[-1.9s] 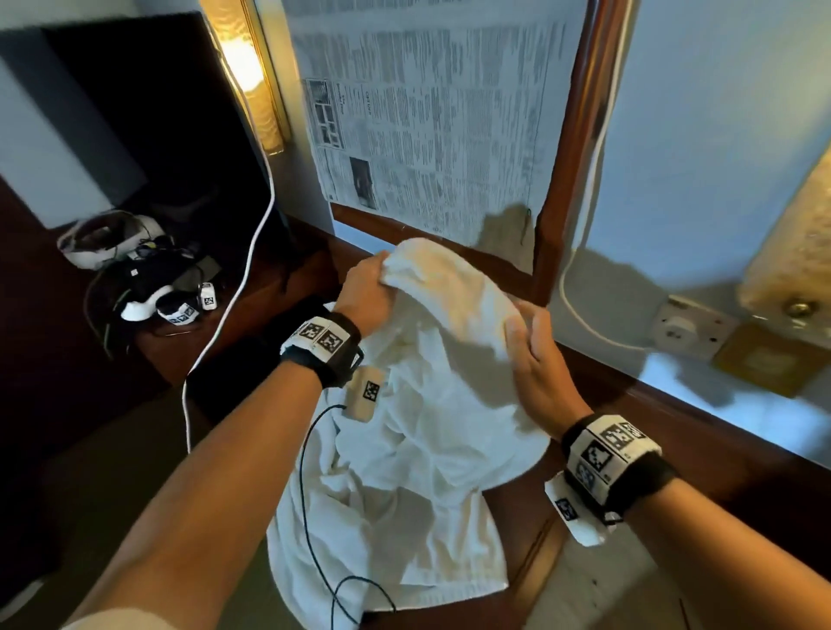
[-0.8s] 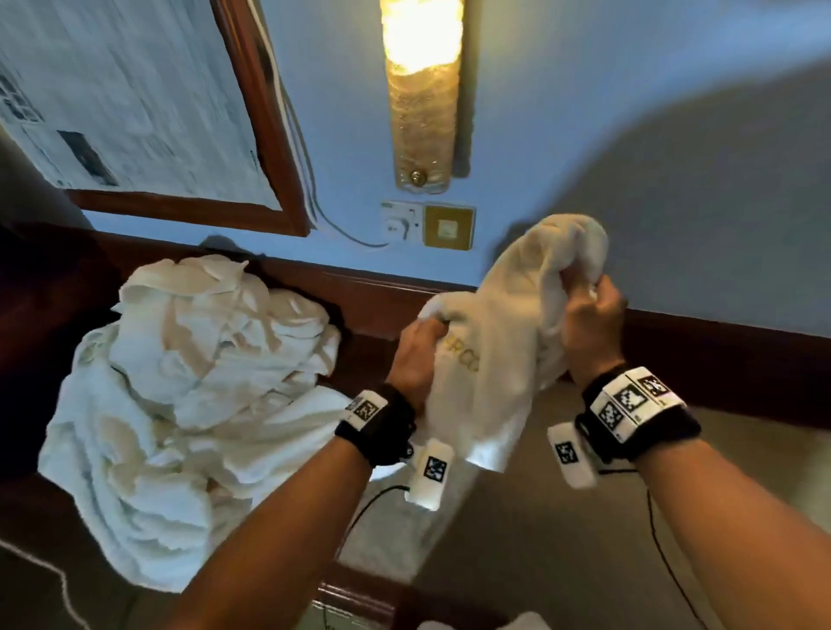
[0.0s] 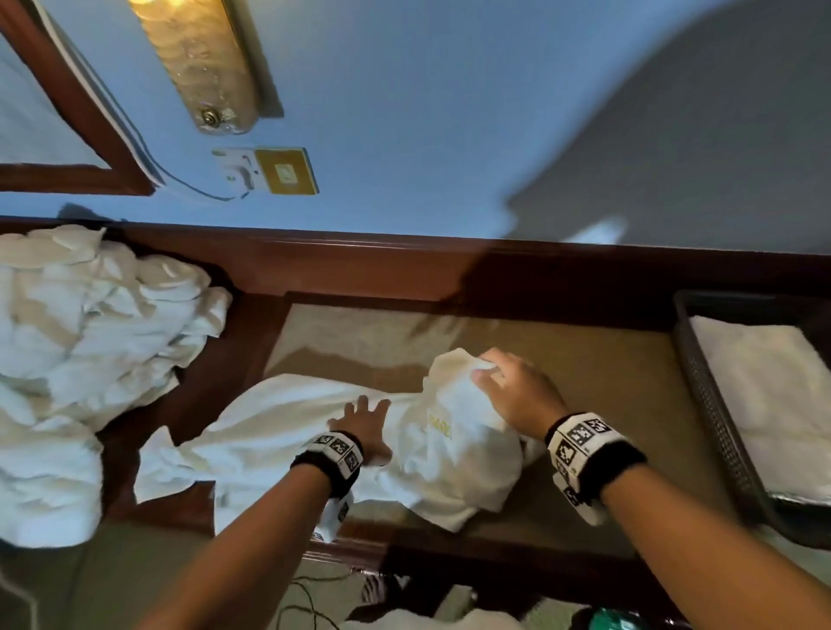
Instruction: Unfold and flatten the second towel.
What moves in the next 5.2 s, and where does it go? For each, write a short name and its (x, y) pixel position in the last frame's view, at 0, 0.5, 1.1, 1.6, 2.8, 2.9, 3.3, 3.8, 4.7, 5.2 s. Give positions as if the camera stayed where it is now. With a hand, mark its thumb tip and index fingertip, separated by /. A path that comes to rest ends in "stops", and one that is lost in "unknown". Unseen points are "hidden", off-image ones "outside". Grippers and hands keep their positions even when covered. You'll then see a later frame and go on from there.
white towel with gold lettering: (390, 448) (374, 452) (411, 438) (397, 436) (377, 427) (379, 425) (388, 404) (396, 407) (354, 372) (376, 386)
left hand: (381, 454)/(385, 395) (355, 423)/(361, 421) (403, 382)/(417, 357) (408, 350)/(392, 355) (405, 319)/(401, 320) (392, 330)/(389, 329) (323, 260)/(333, 277) (368, 268)/(369, 279) (295, 234)/(315, 223) (365, 255)/(371, 261)
right hand: (478, 373)/(479, 368) (467, 423)/(482, 393) (496, 380)/(501, 364) (462, 339)/(457, 332) (435, 310)/(422, 309) (450, 303)/(435, 305) (471, 312)/(467, 322) (448, 328)/(465, 335) (502, 322)/(483, 312) (429, 280)/(422, 276)

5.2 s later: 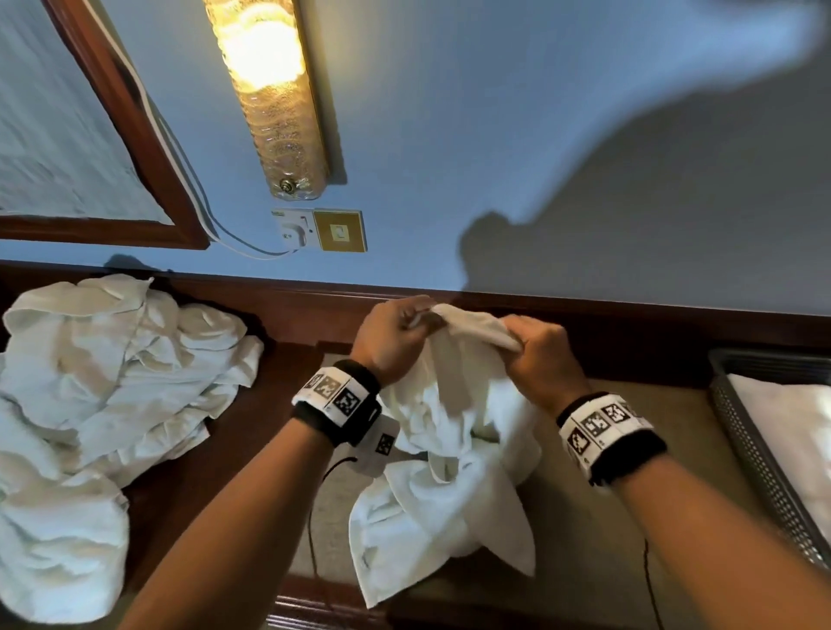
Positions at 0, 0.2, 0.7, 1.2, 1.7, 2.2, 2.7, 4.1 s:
white towel with gold lettering: (452, 448) (448, 423) (494, 428) (509, 455) (512, 463) (511, 468) (493, 439) (482, 473)
left hand: (444, 318)/(451, 323) (415, 303)/(415, 318) (476, 352)/(485, 349) (495, 407)/(490, 348) (498, 401)/(500, 354) (486, 405)/(499, 359) (428, 343)/(422, 351) (463, 381)/(462, 365)
right hand: (498, 340)/(492, 337) (538, 386)/(535, 392) (493, 341)/(497, 343) (521, 357)/(526, 374) (503, 392)/(516, 401) (521, 402)/(498, 393) (549, 348)/(545, 363) (477, 377)/(473, 359)

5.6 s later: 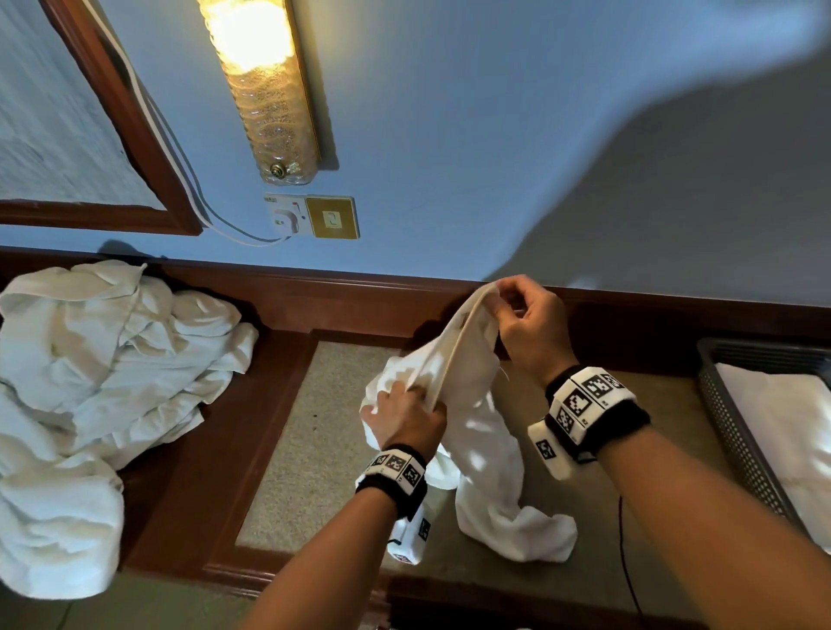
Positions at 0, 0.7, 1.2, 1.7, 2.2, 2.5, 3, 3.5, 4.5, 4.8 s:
white towel with gold lettering: (467, 429) (455, 413) (465, 422) (458, 418) (455, 423) (450, 410) (442, 415) (438, 413) (434, 414) (430, 417)
left hand: (437, 403)/(425, 398) (446, 340)/(449, 341) (420, 435)/(424, 411) (442, 406)/(464, 400) (413, 413)/(416, 391) (375, 380)/(381, 376) (383, 410)/(401, 368) (390, 372)/(390, 363) (391, 361)/(399, 366) (376, 367)/(382, 373)
right hand: (491, 291)/(491, 293) (455, 357)/(468, 327) (516, 372)/(510, 373) (458, 440)/(470, 373) (487, 391)/(487, 391) (514, 380)/(514, 378) (470, 421)/(473, 413) (463, 401)/(427, 376) (456, 420)/(422, 404) (453, 420)/(449, 422)

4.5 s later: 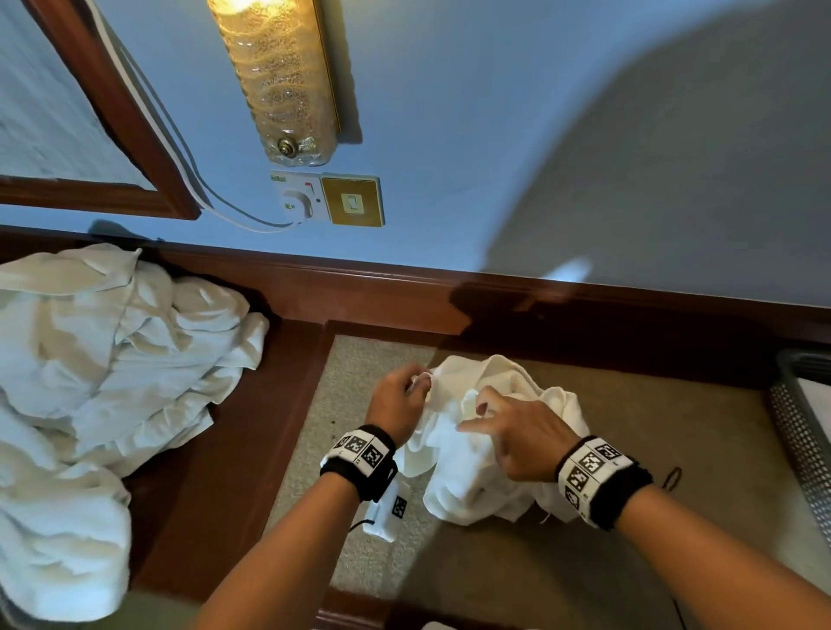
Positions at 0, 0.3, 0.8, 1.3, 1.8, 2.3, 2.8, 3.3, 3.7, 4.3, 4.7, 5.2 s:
white towel with gold lettering: (474, 444) (469, 447) (473, 444) (485, 461) (489, 464) (492, 451) (503, 377) (575, 346) outside (530, 621) (492, 495) (485, 472)
left hand: (423, 378)/(432, 384) (406, 384)/(412, 390) (429, 370)/(427, 380) (465, 393)/(472, 391) (460, 400)/(465, 397) (423, 385)/(426, 398) (303, 255)/(308, 258) (103, 114)/(105, 87) outside (214, 292)/(215, 295) (315, 316)/(315, 315) (364, 343)/(363, 331)
right hand: (499, 452)/(460, 432) (495, 450)/(491, 453) (476, 418)/(468, 417) (476, 397)/(483, 399) (474, 405)/(480, 398) (532, 409)/(526, 397) (768, 287)/(765, 301) outside unknown

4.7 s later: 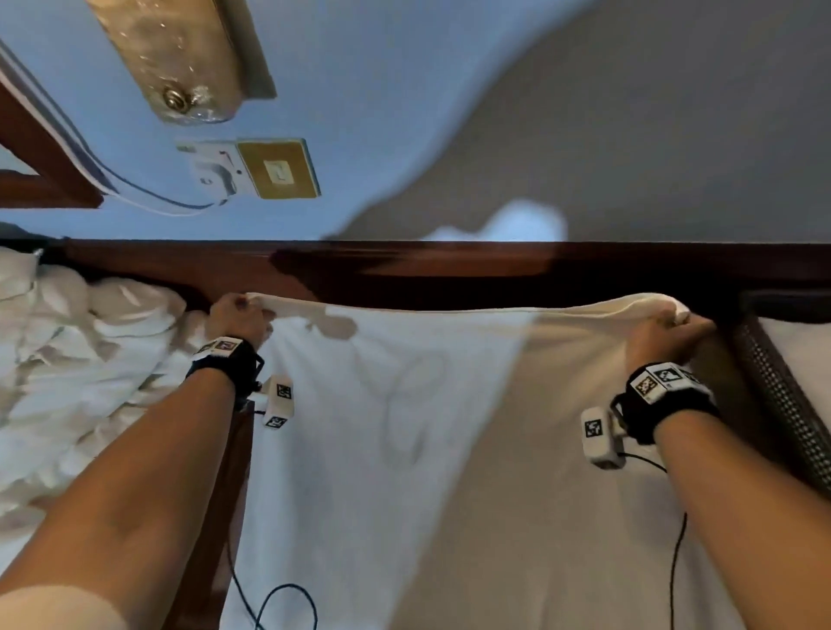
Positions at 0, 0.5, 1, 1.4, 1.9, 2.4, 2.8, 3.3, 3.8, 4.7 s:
white towel with gold lettering: (465, 474) (458, 450) (461, 441) (451, 442) (457, 456) stops
left hand: (256, 305)/(256, 304) (319, 330)/(317, 318) (369, 332)/(366, 330) (452, 364)/(441, 337) (511, 400)/(490, 365) (512, 397)/(491, 364) (520, 402)/(497, 372) (539, 411)/(510, 377) stops
right hand: (673, 315)/(680, 317) (567, 328)/(583, 309) (516, 338)/(512, 333) (541, 338)/(552, 322) (604, 337)/(616, 340) (641, 383)/(647, 389) (644, 391)/(640, 382) (625, 349)/(626, 358) (633, 370)/(644, 377) (605, 348)/(629, 360)

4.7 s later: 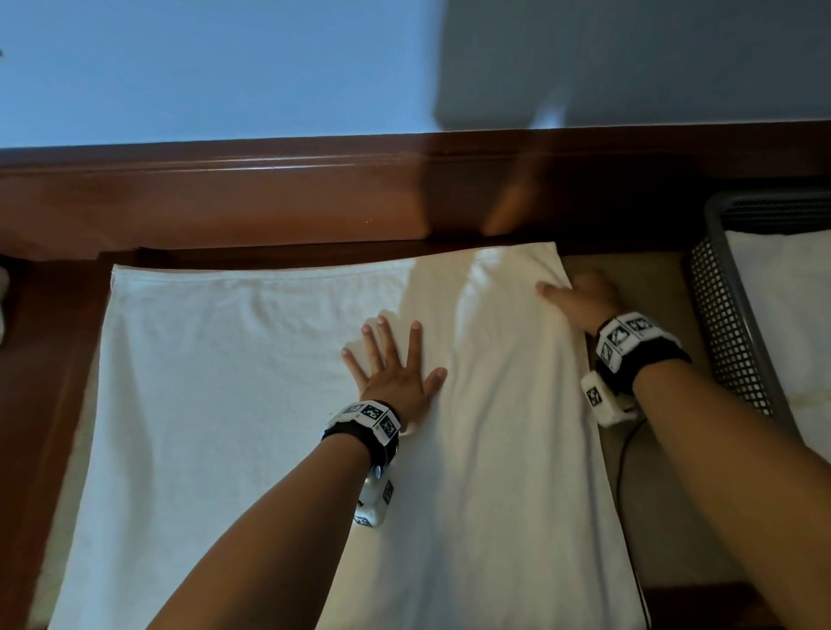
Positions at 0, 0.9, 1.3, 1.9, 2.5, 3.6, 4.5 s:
white towel with gold lettering: (344, 435) (344, 481) (351, 489) (343, 483) (350, 486) (368, 519) (370, 540)
left hand: (443, 369)/(413, 326) (454, 522)/(430, 465) (465, 555)/(433, 493) (467, 555)/(435, 494) (469, 556)/(435, 494) (590, 617)/(608, 596) outside
right hand: (530, 282)/(562, 291) (598, 502)/(588, 483) (607, 491)/(595, 482) (604, 511)/(593, 496) (626, 599)/(616, 586) (648, 625)/(670, 610) outside

